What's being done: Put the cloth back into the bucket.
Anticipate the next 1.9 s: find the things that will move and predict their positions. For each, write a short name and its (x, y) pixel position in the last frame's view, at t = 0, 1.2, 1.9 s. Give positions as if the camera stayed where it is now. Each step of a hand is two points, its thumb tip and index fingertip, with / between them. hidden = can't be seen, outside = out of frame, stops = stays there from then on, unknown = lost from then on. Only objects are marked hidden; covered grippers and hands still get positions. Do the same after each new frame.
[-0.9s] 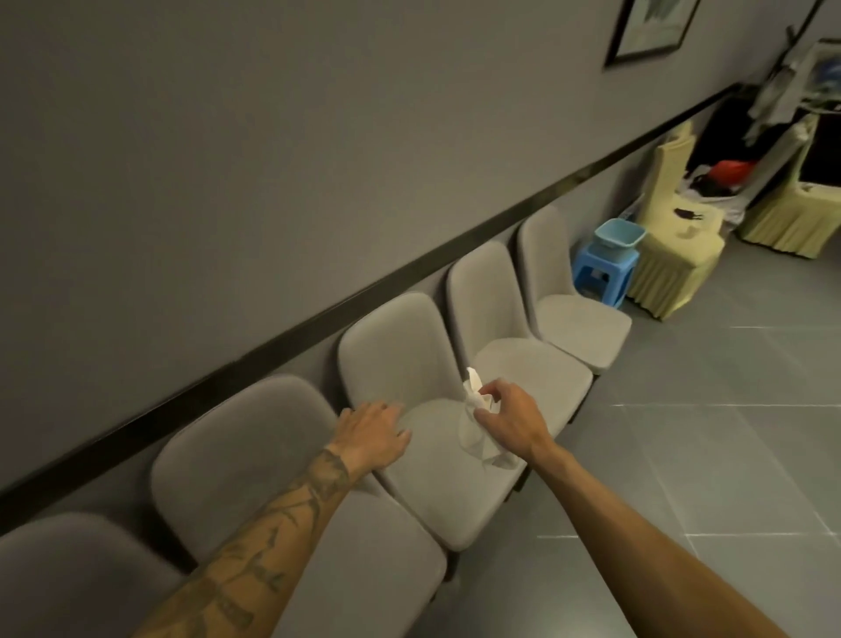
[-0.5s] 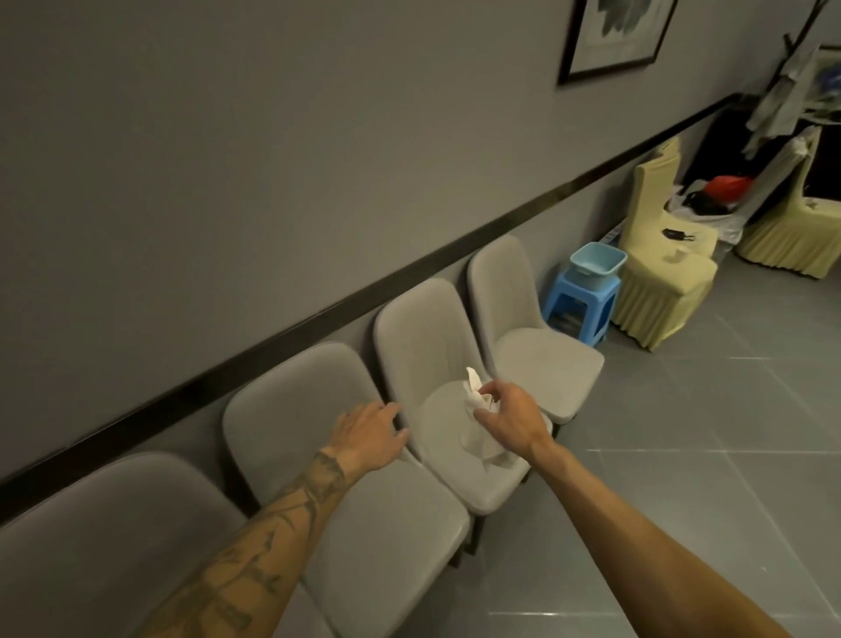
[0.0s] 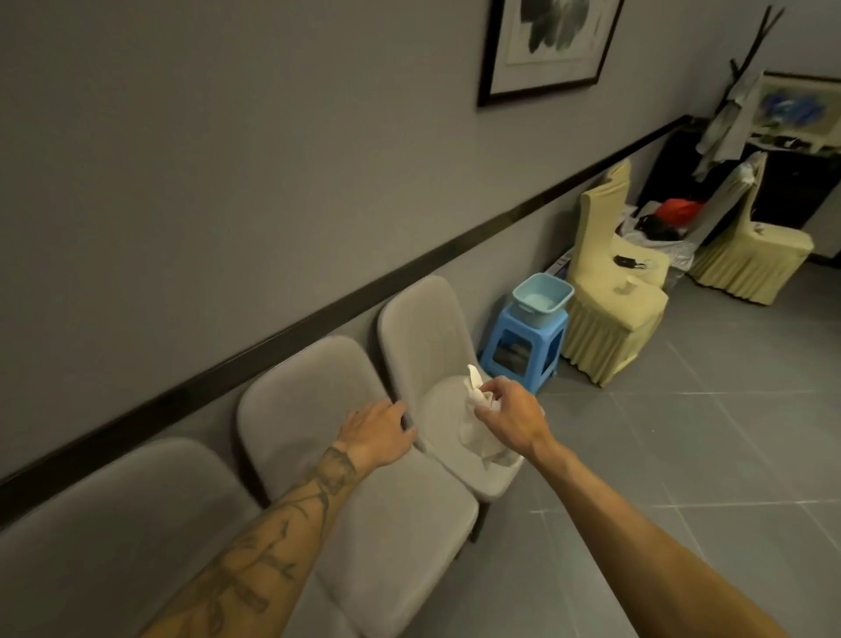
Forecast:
white cloth: (482, 420) (582, 255) (548, 270)
left hand: (415, 427)/(403, 405) (553, 259)/(536, 259) (529, 279)/(516, 282)
right hand: (473, 404)/(480, 391) (577, 247)/(576, 244) (547, 267)/(545, 265)

